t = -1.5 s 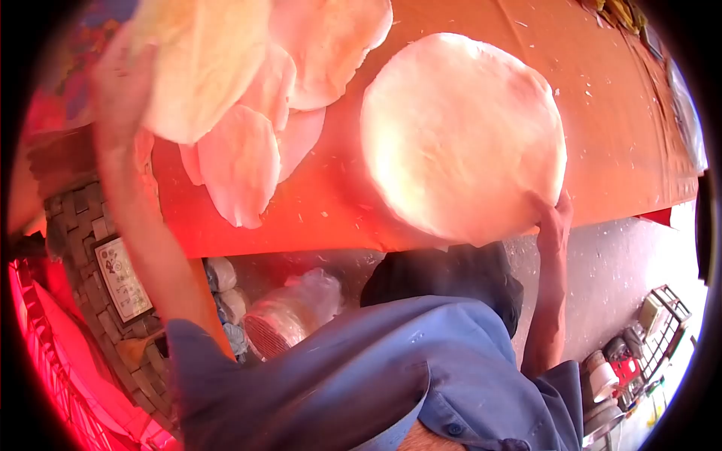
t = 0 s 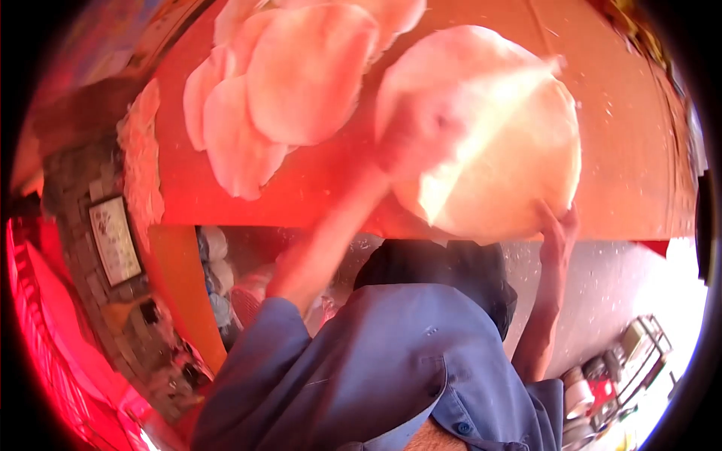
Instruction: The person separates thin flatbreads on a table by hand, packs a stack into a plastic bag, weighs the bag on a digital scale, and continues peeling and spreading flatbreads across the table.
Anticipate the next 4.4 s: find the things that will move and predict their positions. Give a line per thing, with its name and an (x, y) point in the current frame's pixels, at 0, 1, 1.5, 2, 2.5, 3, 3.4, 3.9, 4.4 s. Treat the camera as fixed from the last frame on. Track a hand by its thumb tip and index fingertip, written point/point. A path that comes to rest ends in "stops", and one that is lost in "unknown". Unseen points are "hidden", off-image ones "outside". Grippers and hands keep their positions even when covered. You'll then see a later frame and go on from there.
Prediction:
thin round flatbread: (468, 118) (203, 148) stops
left hand: (466, 124)/(469, 111) (460, 179)/(456, 141) (529, 202)/(530, 184) (532, 211)/(535, 193) (546, 203)/(544, 188) (536, 208)/(536, 190) (527, 186)/(528, 180) (534, 194)/(528, 191) (506, 162)/(501, 163)
right hand: (542, 201)/(550, 188) (561, 184)/(550, 178) (561, 189)/(548, 184) (548, 191)/(546, 184) (542, 189)/(545, 184) (555, 196)/(548, 186) (554, 197)/(550, 189) (541, 190)/(546, 184) (543, 187)/(553, 183)

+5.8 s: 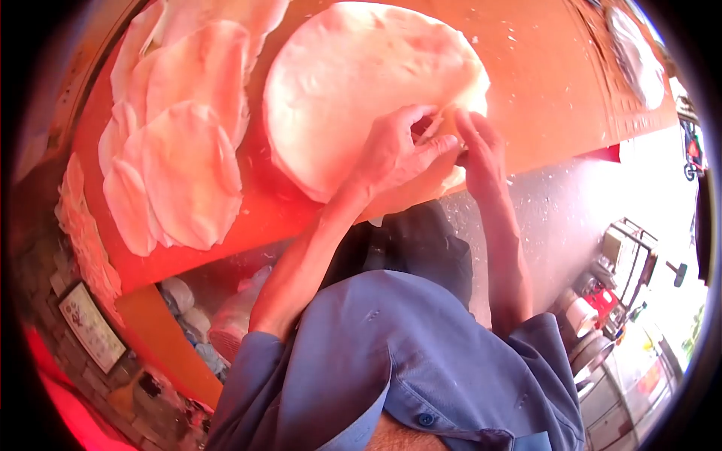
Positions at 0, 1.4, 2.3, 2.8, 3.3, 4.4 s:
stack of round flatbreads: (375, 110) (372, 102) (356, 93) (376, 101) (380, 102) (388, 108)
thin round flatbread: (375, 104) (189, 68) (162, 6) stops
thin round flatbread: hidden hidden (378, 100) (375, 105) (377, 106) (364, 108)
left hand: (443, 134)/(435, 115) (131, 33)/(130, 16) (415, 118)/(410, 94) (452, 113)/(445, 104) (448, 101)/(448, 107) (383, 79)/(391, 78)
right hand: (462, 112)/(450, 116) (459, 132)/(465, 119) (449, 110)/(451, 99) (466, 113)/(449, 113) (461, 117)/(451, 119) (465, 135)/(466, 122)

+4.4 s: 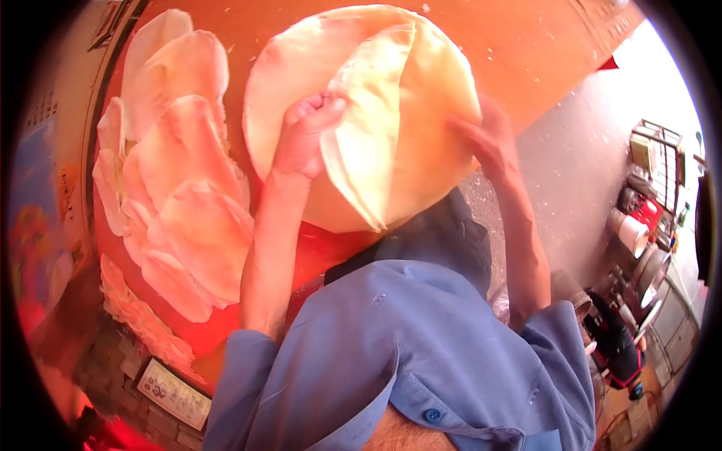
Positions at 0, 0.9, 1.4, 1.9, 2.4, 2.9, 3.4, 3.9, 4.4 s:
stack of round flatbreads: (367, 122) (353, 115) (353, 115) (353, 115) (353, 115) (353, 115) (353, 115) (334, 100) (342, 90)
thin round flatbread: (350, 118) (137, 51) (150, 44) stops
thin round flatbread: hidden hidden (372, 115) (367, 118) (358, 116) (269, 116) (99, 92) (114, 136) (114, 136)
left hand: (346, 103)/(353, 98) (131, 33)/(136, 16) (399, 104)/(407, 97) (407, 100)/(411, 93) (379, 124)/(379, 111) (114, 115)/(115, 73) unknown
right hand: (452, 124)/(449, 107) (448, 113)/(451, 96) (412, 121)/(416, 103) (424, 132)/(428, 112) (444, 132)/(461, 103) (447, 124)/(457, 92) (447, 124)/(464, 94) (415, 93)/(420, 82) (441, 34)/outside

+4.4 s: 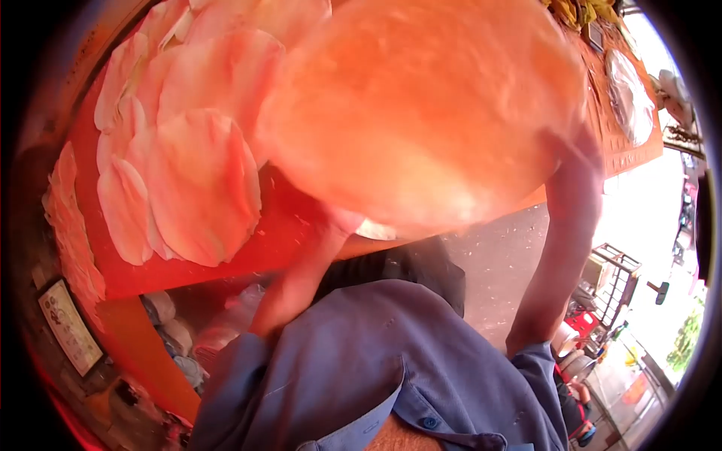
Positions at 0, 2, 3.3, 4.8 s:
stack of round flatbreads: (423, 113) (394, 130) (389, 130) (389, 144)
thin round flatbread: hidden (375, 99) outside outside
left hand: (340, 151)/(371, 138) (359, 171)/(359, 158) (317, 207)/(303, 199) (334, 191)/(337, 176)
right hand: (550, 125)/(549, 98) (297, 56)/(310, 36) (313, 13)/(301, 10) (455, 100)/(451, 101)

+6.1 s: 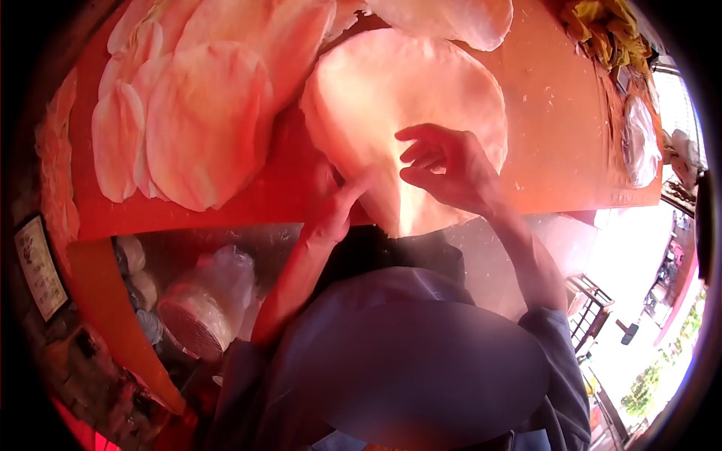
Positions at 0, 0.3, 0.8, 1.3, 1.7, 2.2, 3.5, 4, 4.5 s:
thin round flatbread: (406, 124) (401, 130) (412, 135) (553, 128) (619, 15) outside (500, 7) (512, 13) (516, 4)
left hand: (373, 169)/(365, 145) (379, 165)/(369, 140) (374, 164)/(367, 140) (337, 181)/(337, 157) (335, 181)/(334, 161) (333, 181)/(330, 160) stops
right hand: (403, 182)/(399, 142) (407, 175)/(397, 149) (388, 151)/(397, 149) (602, 115)/(600, 121) unknown

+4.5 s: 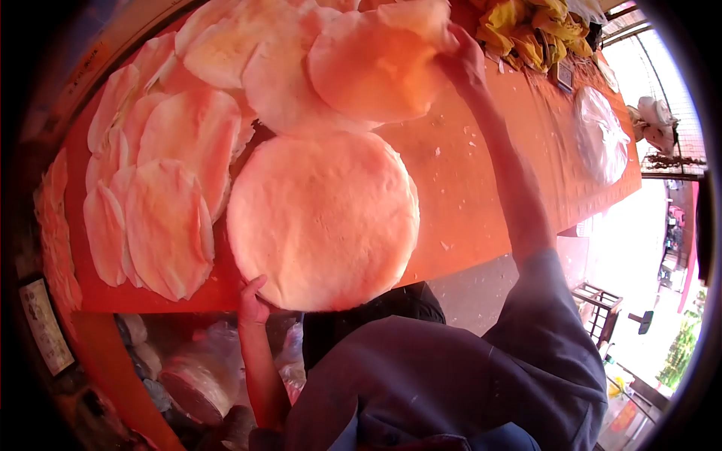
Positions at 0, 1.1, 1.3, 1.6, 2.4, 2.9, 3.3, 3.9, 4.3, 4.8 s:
stack of round flatbreads: (323, 220) (311, 232) (300, 248) (291, 258) (302, 247) (299, 259) (301, 252) (268, 296) (271, 291) (295, 253)
thin round flatbread: (380, 62) (379, 137) stops
thin round flatbread: hidden (322, 215) (325, 213) (325, 212) (325, 210) (363, 155) (532, 118) (440, 156) stops
thin round flatbread: hidden hidden hidden hidden hidden hidden hidden (271, 288) (272, 280) (350, 213)
left hand: (263, 277)/(257, 256) (248, 284)/(253, 258) (265, 288)/(266, 256) (259, 287)/(262, 258) (265, 276)/(263, 259) (244, 309)/(245, 288) (245, 312)/(247, 289) (253, 329)/(253, 302) (251, 319)/(247, 299) (250, 310)/(254, 292)
right hand: (435, 51)/(439, 31) (403, 162)/(405, 139) (295, 292)/(292, 256) (287, 297)/(289, 278) (282, 291)/(287, 286) (427, 212)/(422, 202) (627, 119)/(616, 114) (280, 332)/(278, 314) (278, 307)/(280, 299) (416, 180)/(414, 172)

